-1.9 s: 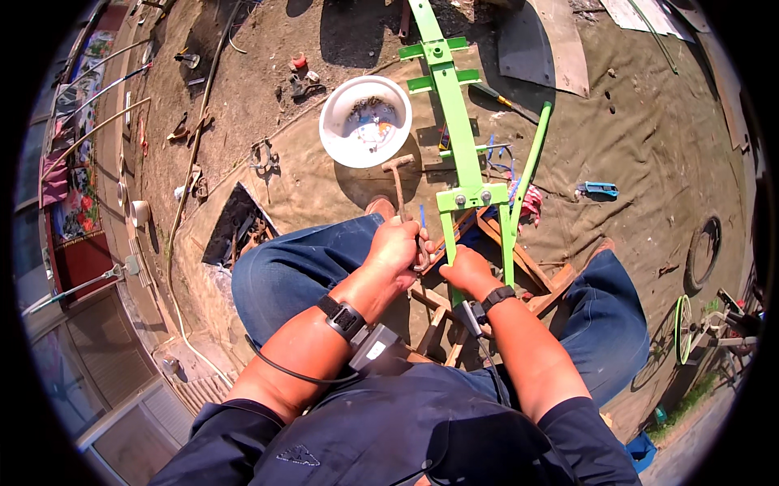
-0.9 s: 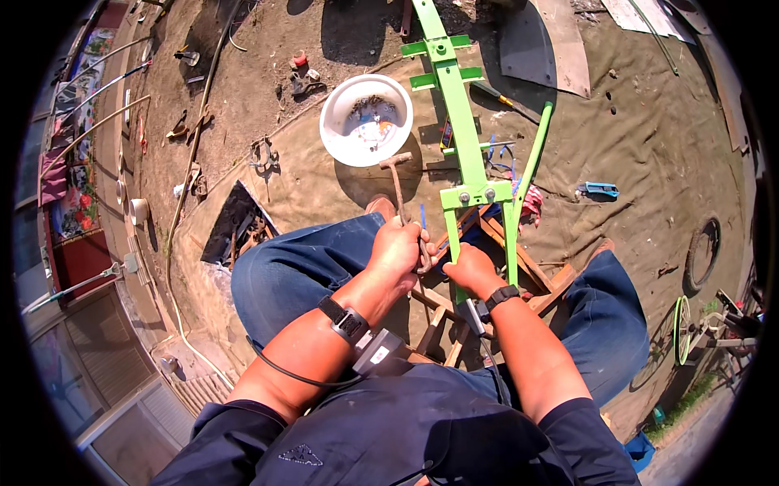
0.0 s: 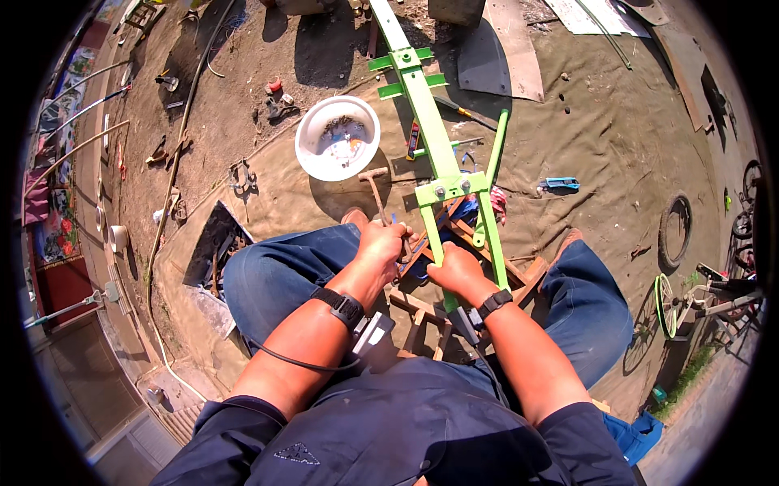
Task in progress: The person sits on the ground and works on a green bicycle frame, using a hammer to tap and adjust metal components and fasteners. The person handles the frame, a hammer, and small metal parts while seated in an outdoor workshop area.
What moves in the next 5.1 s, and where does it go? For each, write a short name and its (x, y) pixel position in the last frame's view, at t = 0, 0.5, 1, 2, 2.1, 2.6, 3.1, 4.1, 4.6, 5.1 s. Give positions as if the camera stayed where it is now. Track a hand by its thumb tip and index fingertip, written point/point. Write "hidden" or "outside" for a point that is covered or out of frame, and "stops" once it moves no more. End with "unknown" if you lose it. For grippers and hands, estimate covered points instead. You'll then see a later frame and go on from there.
green metal tricycle frame: (425, 109) (435, 98) (426, 100) (451, 89) (460, 87) (495, 86) (517, 97) (524, 139) (512, 159) (510, 159)
small rusty hammer: (380, 207) (420, 189) (416, 183) (423, 170) (429, 165) (466, 166) (493, 183) (480, 222) (449, 228) (429, 212)
left hand: (404, 223)/(407, 227) (426, 202)/(446, 211) (421, 203)/(439, 218) (441, 208)/(443, 222) (452, 212)/(448, 220) (488, 250)/(475, 227) (511, 261)/(512, 241) (498, 291)/(494, 275) (470, 279)/(465, 280) (459, 255)/(451, 252)
right hand: (431, 269)/(442, 256) (443, 273)/(461, 245) (493, 257)/(515, 234) (480, 259)/(488, 251) (477, 259)/(483, 252) (458, 273)/(461, 267) (455, 269)/(452, 261) (484, 255)/(514, 226) (471, 274)/(501, 249) (469, 271)/(497, 249)

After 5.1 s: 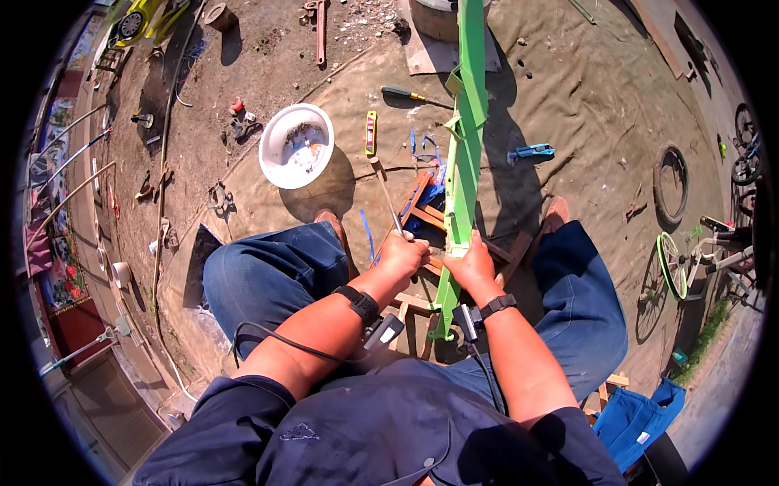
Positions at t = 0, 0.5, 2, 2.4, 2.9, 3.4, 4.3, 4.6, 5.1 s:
small rusty hammer: (391, 204) (349, 149) (312, 158) (312, 176) (320, 161) (329, 128) (339, 120) (339, 121) (326, 124)
left hand: (428, 243)/(420, 240) (397, 172)/(387, 170) (282, 192)/(283, 181) (280, 203)/(281, 193) (285, 192)/(284, 184) (291, 166)/(291, 157) (301, 157)/(303, 147) (303, 162)/(307, 150) (322, 196)/(321, 187)
right hand: (443, 257)/(472, 231) (446, 253)/(470, 232) (552, 171)/(561, 161) (545, 179)/(550, 171) (525, 219)/(524, 221) (494, 249)/(503, 246) (505, 238)/(502, 246) (519, 219)/(518, 220) (526, 213)/(522, 203)

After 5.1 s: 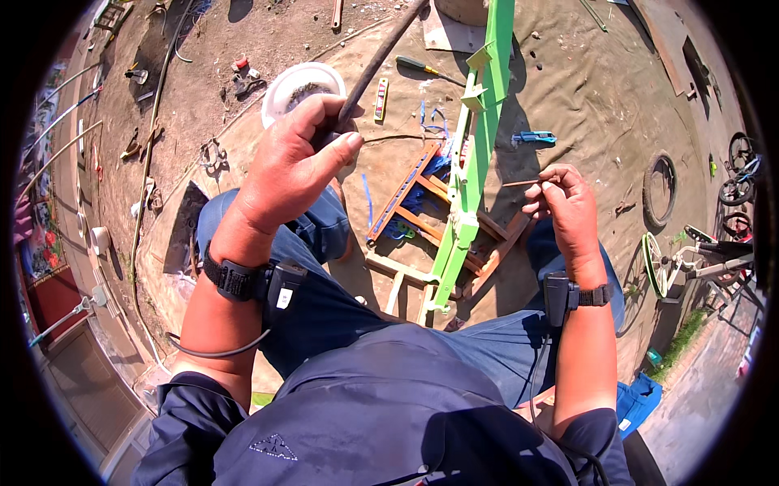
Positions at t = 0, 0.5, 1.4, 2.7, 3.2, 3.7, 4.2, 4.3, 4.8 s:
small rusty hammer: (375, 66) (404, 108) (436, 156) (379, 74) (374, 116) (368, 119) (375, 119) (375, 120) (382, 122)
thin metal punch: (523, 182) (487, 197) hidden hidden (517, 173) (483, 194) (474, 190) stops
left hand: (361, 137)/(357, 129) (390, 165)/(383, 178) (446, 164)/(441, 171) (366, 106)/(365, 105) (377, 161)/(381, 154) (379, 153)/(379, 149) (385, 157)/(383, 149) (385, 157)/(383, 149) (388, 163)/(384, 155)
right hand: (544, 184)/(540, 176) (496, 205)/(491, 198) (463, 229)/(475, 229) (456, 232)/(470, 227) (530, 189)/(524, 175) (489, 207)/(483, 195) (483, 204)/(478, 192) (483, 204)/(477, 192) (476, 200)/(471, 188)

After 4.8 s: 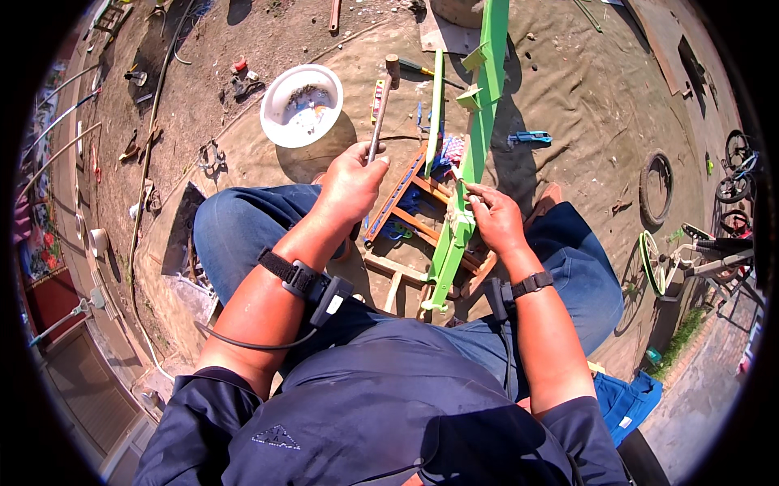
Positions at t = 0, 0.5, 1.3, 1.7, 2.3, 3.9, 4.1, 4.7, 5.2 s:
small rusty hammer: (380, 122) (398, 127) (424, 127) (421, 126) (423, 127) (432, 229) (429, 227) (431, 235) (427, 229)
left hand: (386, 161)/(382, 154) (399, 171)/(396, 167) (408, 185)/(399, 190) (410, 182)/(401, 189) (412, 184)/(402, 191) (396, 254)/(373, 253) (396, 252)/(372, 252) (394, 256)/(368, 252) (395, 249)/(368, 250)

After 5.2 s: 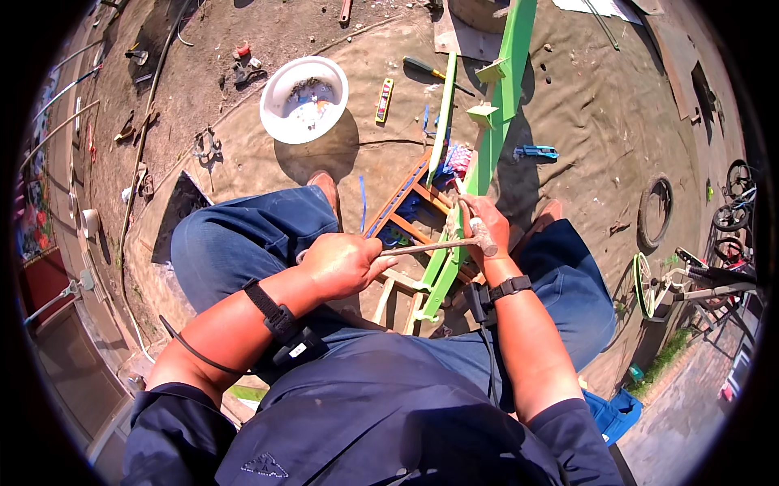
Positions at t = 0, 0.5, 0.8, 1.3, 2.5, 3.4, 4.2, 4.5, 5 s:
thin metal punch: (467, 205) (470, 206) (469, 206) (469, 206) (483, 207) (469, 207) (472, 205) (473, 203) (477, 209)

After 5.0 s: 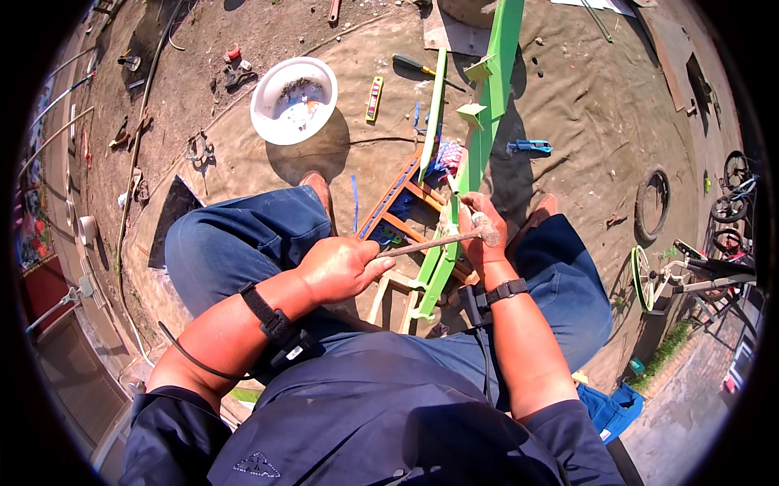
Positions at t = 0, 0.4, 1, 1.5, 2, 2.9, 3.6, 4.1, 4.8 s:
small rusty hammer: (426, 244) (424, 245) (422, 249) (428, 255) (428, 256) (418, 225) (406, 183) (408, 183) (418, 228)
thin metal punch: (469, 207) (467, 208) (462, 206) (462, 206) (460, 205) (457, 227) (450, 222) (453, 215) (453, 207)
left hand: (389, 264)/(364, 266) (390, 265)/(366, 265) (388, 265)/(360, 263) (390, 267)/(362, 264) (389, 260)/(362, 261) (384, 246)/(358, 251) (376, 217)/(353, 233) (377, 218)/(361, 228) (388, 249)/(362, 253)
right hand: (463, 207)/(463, 198) (462, 208)/(462, 198) (459, 206)/(457, 196) (458, 205)/(455, 195) (457, 205)/(455, 196) (459, 226)/(448, 210) (455, 209)/(454, 208) (455, 201)/(454, 199) (458, 195)/(452, 196)

